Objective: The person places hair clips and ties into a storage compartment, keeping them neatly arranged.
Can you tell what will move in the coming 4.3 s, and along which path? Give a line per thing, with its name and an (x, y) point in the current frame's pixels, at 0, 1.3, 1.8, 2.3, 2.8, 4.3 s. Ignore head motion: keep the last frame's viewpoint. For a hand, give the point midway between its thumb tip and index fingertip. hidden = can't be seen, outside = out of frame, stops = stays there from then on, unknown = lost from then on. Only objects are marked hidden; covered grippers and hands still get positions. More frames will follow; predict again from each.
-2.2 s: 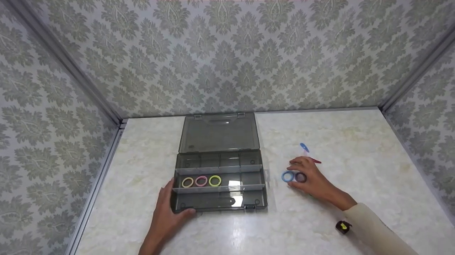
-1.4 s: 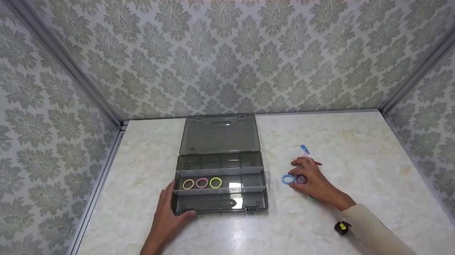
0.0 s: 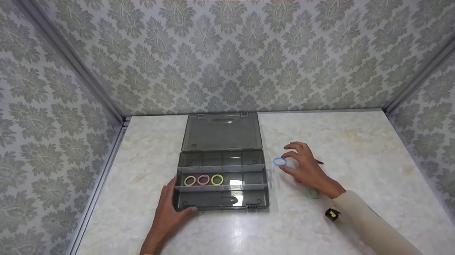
blue hair tie: (280, 161) (249, 172) (240, 175) (234, 178) (229, 179) (228, 180)
right hand: (276, 163) (246, 172) (238, 176) (230, 177) (224, 177) (254, 168)

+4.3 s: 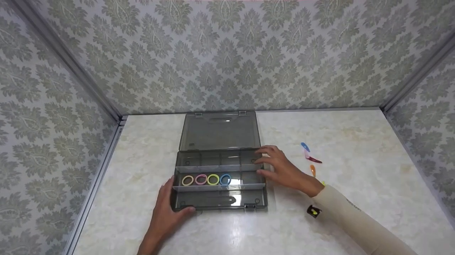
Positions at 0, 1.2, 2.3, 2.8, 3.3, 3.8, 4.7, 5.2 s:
purple hair tie: (301, 176) (301, 176) (301, 176) (302, 177) (299, 172) (285, 167) (261, 170) (252, 171)
right hand: (252, 167) (297, 171) (295, 176) (295, 176) (293, 171) (279, 166) (255, 170) (247, 172)

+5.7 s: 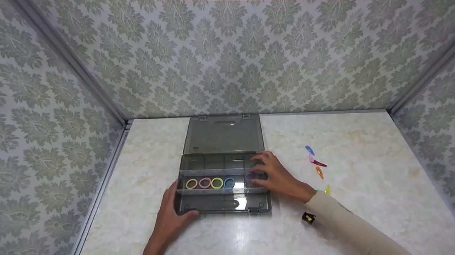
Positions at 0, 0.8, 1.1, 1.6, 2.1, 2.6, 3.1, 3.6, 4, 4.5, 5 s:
purple hair tie: (251, 177) (242, 182) stops
right hand: (246, 176) (238, 180) (236, 181) (237, 181) (250, 176) (266, 176) (287, 180) (303, 190) (310, 194) (313, 196) (309, 192)

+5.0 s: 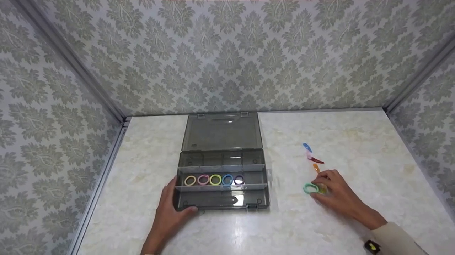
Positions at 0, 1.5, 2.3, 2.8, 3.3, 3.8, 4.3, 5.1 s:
mint green hair tie: (311, 188) (284, 174) (264, 171) (256, 173) (252, 176) stops
right hand: (306, 188) (280, 175) (262, 171) (252, 173) (249, 176) (247, 176) (254, 169) (274, 155)

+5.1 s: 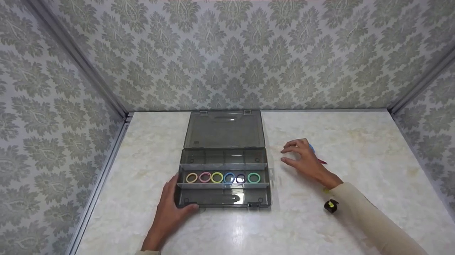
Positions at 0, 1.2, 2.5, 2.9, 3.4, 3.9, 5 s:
blue hair clip: (311, 147) (310, 146) (310, 146) (301, 146) (290, 149) (283, 152) (249, 163)
right hand: (277, 155) (306, 147) (305, 146) (298, 146) (287, 149) (279, 153) (248, 163)

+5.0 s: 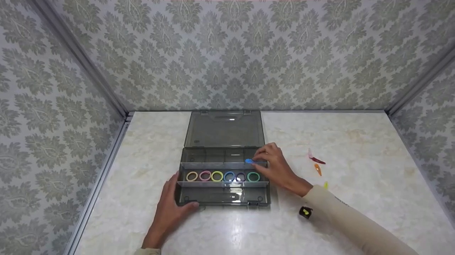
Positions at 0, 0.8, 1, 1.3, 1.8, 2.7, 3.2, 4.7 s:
blue hair clip: (250, 161) (227, 175) (221, 178) (213, 181) (206, 188) (193, 190) (189, 196) (193, 195)
right hand: (248, 162) (225, 173) (220, 176) (212, 180) (204, 187) (190, 188) (186, 191) (223, 156)

